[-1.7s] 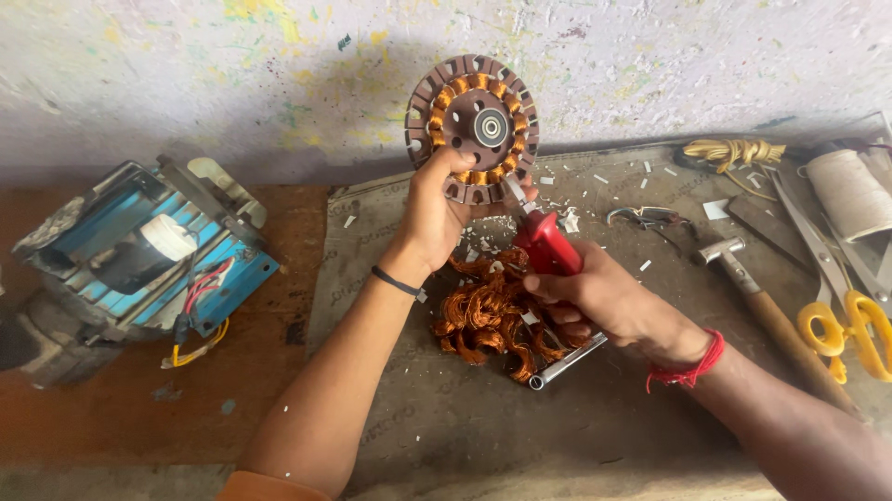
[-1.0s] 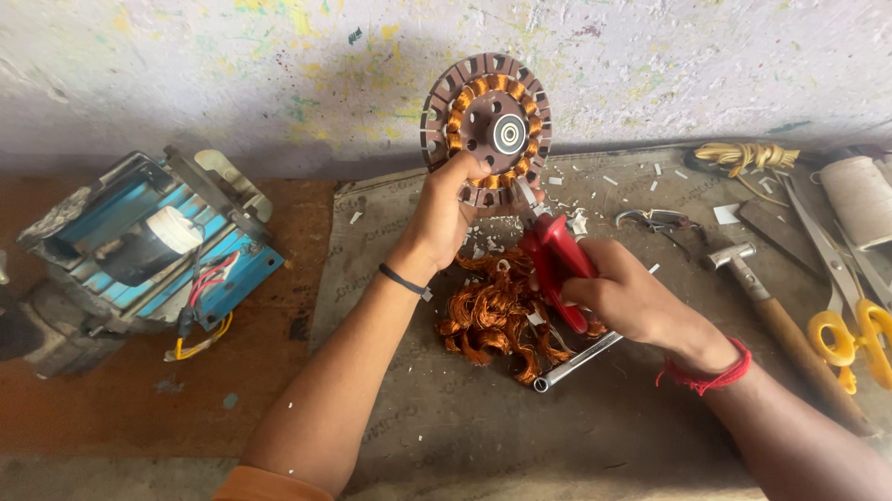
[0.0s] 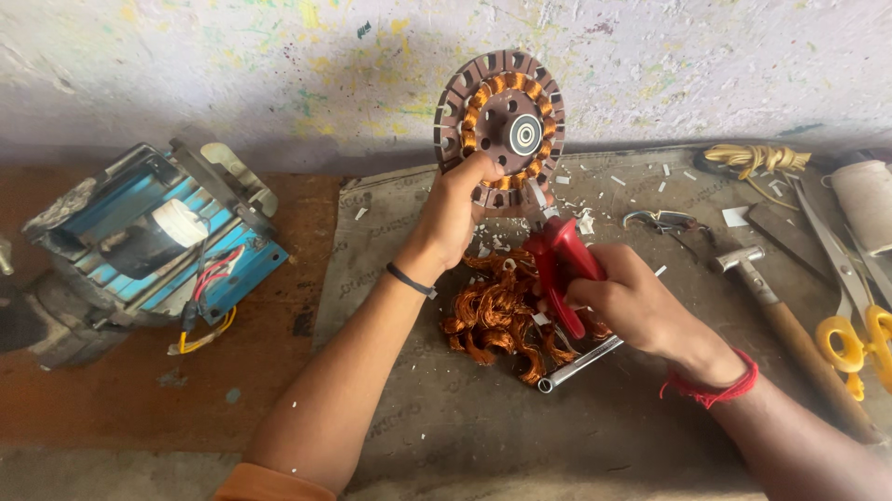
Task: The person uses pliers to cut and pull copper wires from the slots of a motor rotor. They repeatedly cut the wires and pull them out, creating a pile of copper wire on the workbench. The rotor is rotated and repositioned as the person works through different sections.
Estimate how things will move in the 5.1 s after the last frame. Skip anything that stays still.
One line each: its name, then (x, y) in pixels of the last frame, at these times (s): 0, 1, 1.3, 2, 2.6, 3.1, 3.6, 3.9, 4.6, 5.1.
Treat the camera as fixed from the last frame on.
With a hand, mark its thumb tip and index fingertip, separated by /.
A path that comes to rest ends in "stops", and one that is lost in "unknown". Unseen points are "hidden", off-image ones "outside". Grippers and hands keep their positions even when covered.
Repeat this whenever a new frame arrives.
left hand: (495, 166)/(530, 158) (495, 165)/(508, 168) (496, 170)/(504, 179) (497, 166)/(528, 159) (494, 166)/(518, 159) (483, 163)/(497, 160) (487, 171)/(497, 169) (493, 169)/(497, 177) (489, 172)/(501, 169) (494, 169)/(493, 182)
right hand: (576, 292)/(553, 294) (579, 288)/(568, 286) (578, 287)/(571, 288) (540, 295)/(555, 292) (570, 290)/(540, 275) (573, 294)/(543, 279) (574, 295)/(546, 278) (565, 288)/(552, 286) (565, 287)/(534, 269) (571, 290)/(536, 271)

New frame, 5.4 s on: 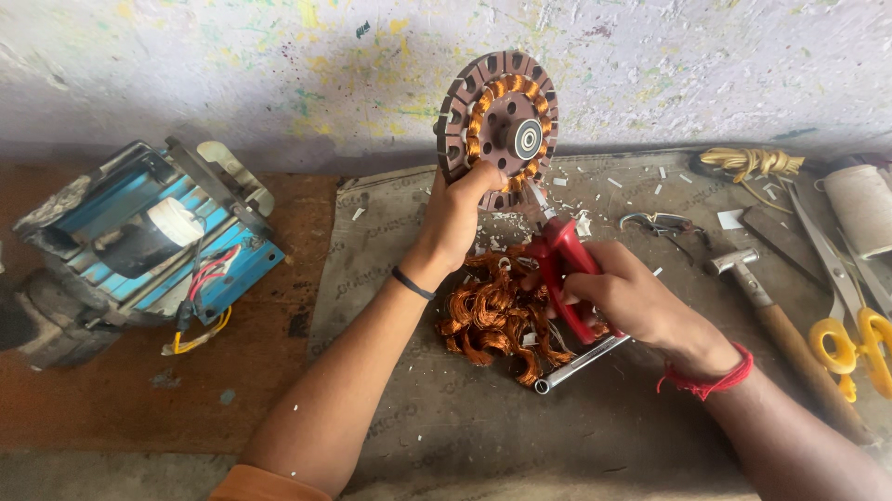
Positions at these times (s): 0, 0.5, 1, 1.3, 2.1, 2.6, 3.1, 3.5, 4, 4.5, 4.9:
round motor rotor with copper windings: (498, 131) (501, 134) (501, 129) (499, 129) (496, 129) (495, 126) (508, 135) (508, 134) (498, 129) (501, 129) (515, 136)
red-handled cutting pliers: (563, 250) (563, 251) (565, 248) (564, 244) (576, 246) (571, 254) (570, 249) (572, 250) (561, 239) (572, 249) (637, 205)
right hand: (569, 290)/(539, 284) (574, 286)/(561, 289) (533, 291)/(551, 291) (540, 286)/(552, 283) (588, 291)/(552, 273) (577, 293)/(565, 296) (572, 286)/(554, 285) (541, 297)/(558, 291) (539, 278)/(570, 274) (574, 292)/(554, 271) (633, 273)/(587, 227)

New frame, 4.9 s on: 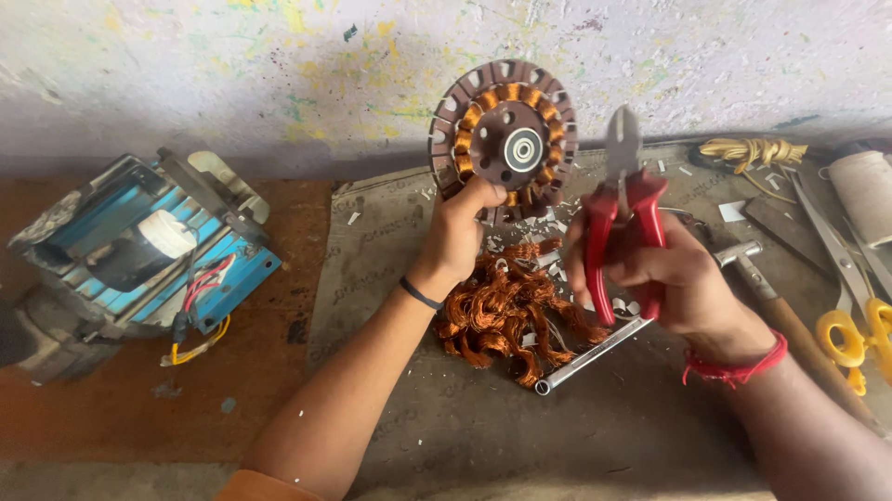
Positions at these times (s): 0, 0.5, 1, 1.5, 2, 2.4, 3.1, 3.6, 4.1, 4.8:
round motor rotor with copper windings: (503, 142) (464, 134) (474, 142) (495, 152) (491, 152) (482, 144) (498, 148) (483, 145) (477, 139) (499, 149)
red-handled cutting pliers: (624, 209) (596, 198) (607, 188) (609, 191) (592, 214) (607, 190) (608, 202) (606, 200) (581, 208) (606, 212)
left hand: (491, 185)/(496, 189) (477, 170)/(476, 159) (489, 178)/(489, 173) (513, 189)/(510, 190) (501, 193)/(499, 187) (495, 187)/(494, 180) (515, 196)/(519, 176) (498, 179)/(494, 175) (515, 183)/(509, 167) (532, 197)/(530, 174)
right hand: (624, 277)/(576, 232) (600, 235)/(601, 159) (599, 212)/(614, 143) (596, 211)/(615, 146) (596, 245)/(597, 196) (596, 217)/(614, 148) (598, 214)/(615, 159) (606, 237)/(608, 174) (576, 246)/(588, 172) (611, 200)/(622, 171)

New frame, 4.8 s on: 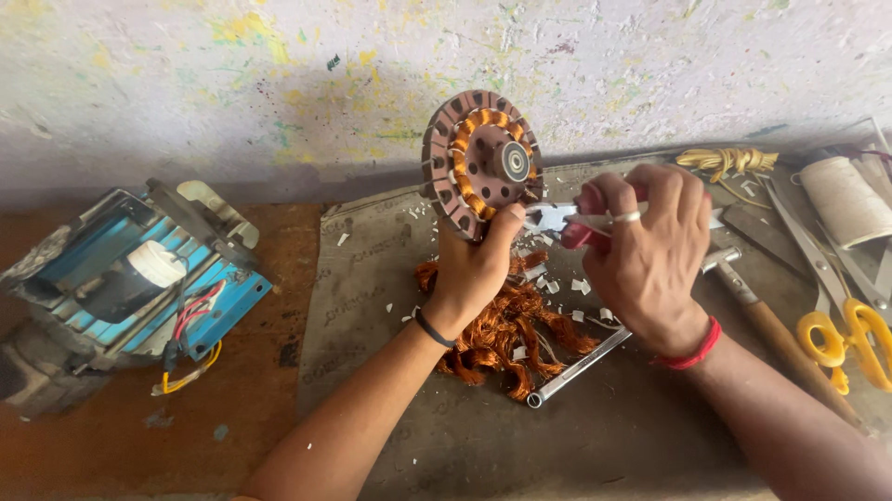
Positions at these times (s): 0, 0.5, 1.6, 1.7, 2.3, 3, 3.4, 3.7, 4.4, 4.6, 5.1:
round motor rotor with copper windings: (482, 164) (450, 152) (467, 165) (464, 165) (461, 161) (457, 157) (466, 159) (471, 157) (472, 163) (482, 167) (465, 162)
red-handled cutting pliers: (588, 224) (640, 207) (552, 258) (544, 267) (544, 265) (544, 267) (548, 267) (555, 269) (554, 265) (559, 267) (552, 274)
left hand: (516, 210)/(513, 188) (477, 193)/(474, 168) (474, 195)/(489, 183) (472, 192)/(496, 186) (467, 195)/(500, 176) (464, 191)/(492, 173) (472, 199)/(498, 176) (475, 203)/(494, 186) (480, 203)/(496, 189) (487, 215)/(504, 201) (475, 200)/(487, 191)
right hand: (593, 211)/(602, 184) (641, 206)/(597, 196) (593, 300)/(527, 248) (591, 305)/(522, 257) (587, 303)/(517, 266) (591, 303)/(523, 276) (589, 300)/(520, 263) (566, 275)/(536, 263) (571, 285)/(532, 251) (580, 295)/(533, 258) (576, 304)/(529, 270)

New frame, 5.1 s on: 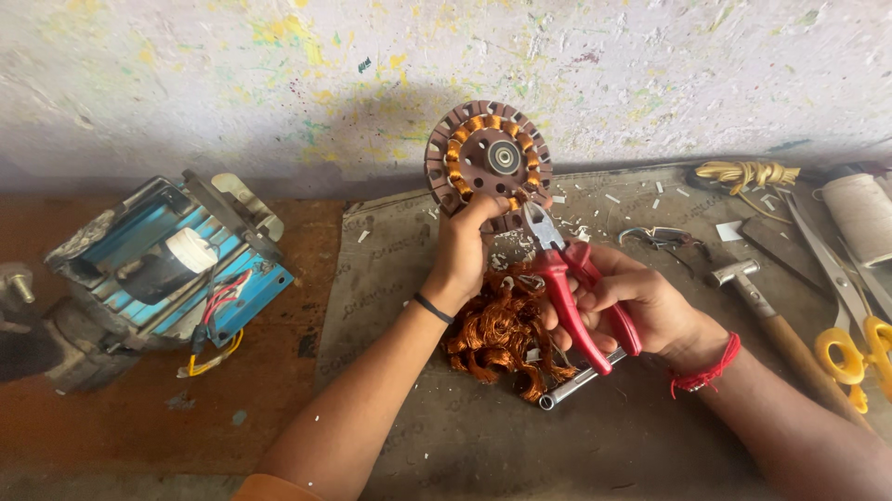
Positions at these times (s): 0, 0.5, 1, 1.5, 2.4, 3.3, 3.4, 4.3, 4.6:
round motor rotor with copper windings: (488, 164) (469, 167) (462, 162) (462, 168) (469, 168) (474, 164) (477, 163) (486, 162) (491, 162)
red-handled cutting pliers: (570, 276) (601, 251) (597, 246) (599, 242) (583, 247) (566, 264) (571, 261) (573, 272) (571, 274)
left hand: (495, 202)/(508, 193) (484, 189)/(502, 176) (476, 183)/(486, 177) (478, 192)/(473, 181) (483, 193)/(483, 186) (492, 190)/(499, 180) (493, 192)/(499, 183) (500, 200)/(501, 188) (505, 202)/(506, 190)
right hand: (593, 306)/(547, 271) (597, 265)/(570, 233) (607, 271)/(545, 237) (601, 256)/(567, 232) (592, 287)/(555, 270) (592, 304)/(543, 268) (595, 301)/(543, 276) (606, 317)/(554, 290) (594, 310)/(560, 297)

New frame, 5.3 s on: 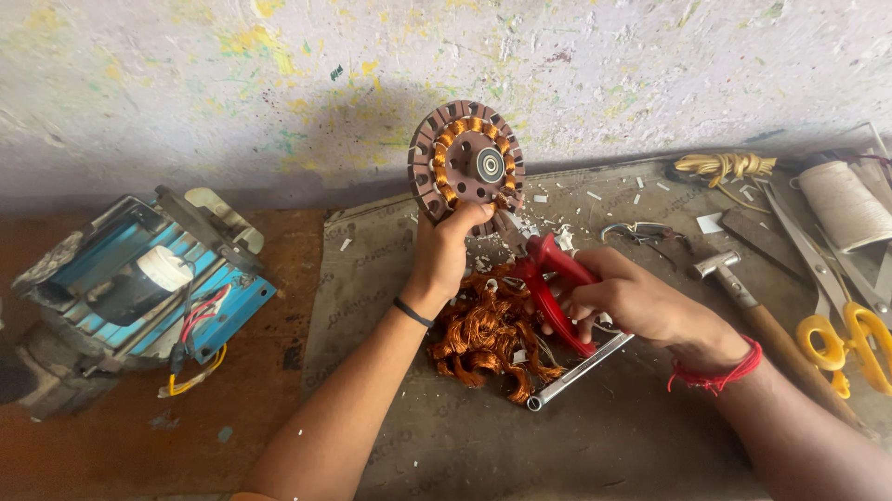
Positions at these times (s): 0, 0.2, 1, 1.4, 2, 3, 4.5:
right hand: (569, 303)/(558, 301) (572, 305)/(551, 298) (531, 313)/(536, 309) (557, 308)/(544, 304) (560, 309)/(553, 311) (541, 314)/(519, 307) (528, 306)/(536, 302)

